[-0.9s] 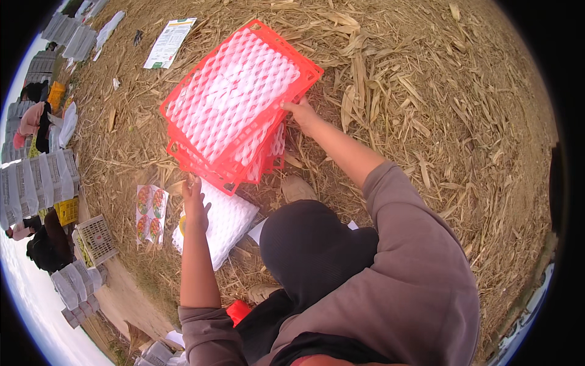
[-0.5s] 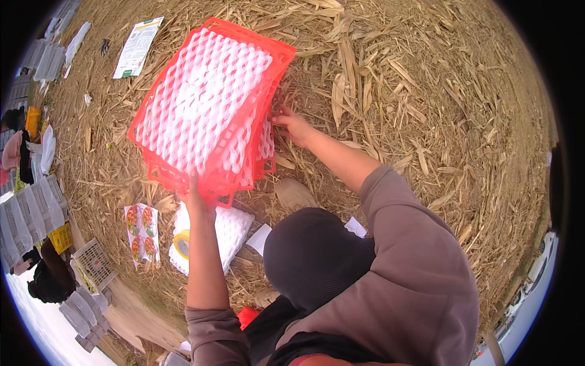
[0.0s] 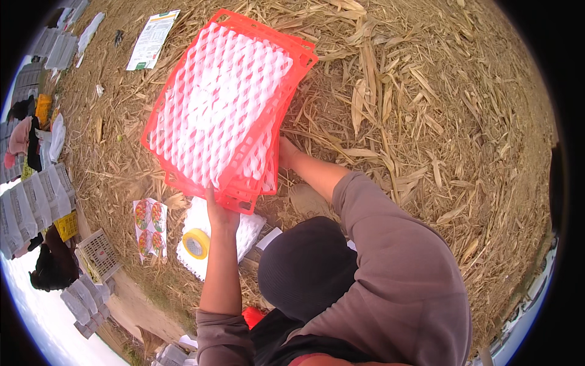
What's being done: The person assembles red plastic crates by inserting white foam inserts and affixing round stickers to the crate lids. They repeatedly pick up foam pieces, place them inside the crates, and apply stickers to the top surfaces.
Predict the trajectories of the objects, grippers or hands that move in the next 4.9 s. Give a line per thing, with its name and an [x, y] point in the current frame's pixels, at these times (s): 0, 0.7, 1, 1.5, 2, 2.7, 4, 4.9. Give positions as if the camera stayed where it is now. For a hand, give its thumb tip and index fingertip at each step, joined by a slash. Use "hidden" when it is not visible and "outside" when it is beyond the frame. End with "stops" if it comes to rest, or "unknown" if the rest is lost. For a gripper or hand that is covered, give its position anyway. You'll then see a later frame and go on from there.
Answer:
stack of red crate lids with white foam: [225, 110] [200, 127] [131, 156] [226, 112] [236, 107] [184, 120] [208, 292] [222, 297]
left hand: [206, 183]/[224, 175] [203, 228]/[212, 209] [182, 273]/[187, 245] [215, 187]/[217, 181] [218, 184]/[182, 187] [232, 243]/[196, 210] [228, 304]/[225, 303] [237, 306]/[222, 307]
right hand: [265, 131]/[252, 132] [260, 151]/[255, 119] [216, 177]/[206, 142] [265, 129]/[257, 123] [265, 125]/[258, 121] [253, 111]/[239, 104] [224, 302]/[180, 266] [243, 300]/[210, 272]

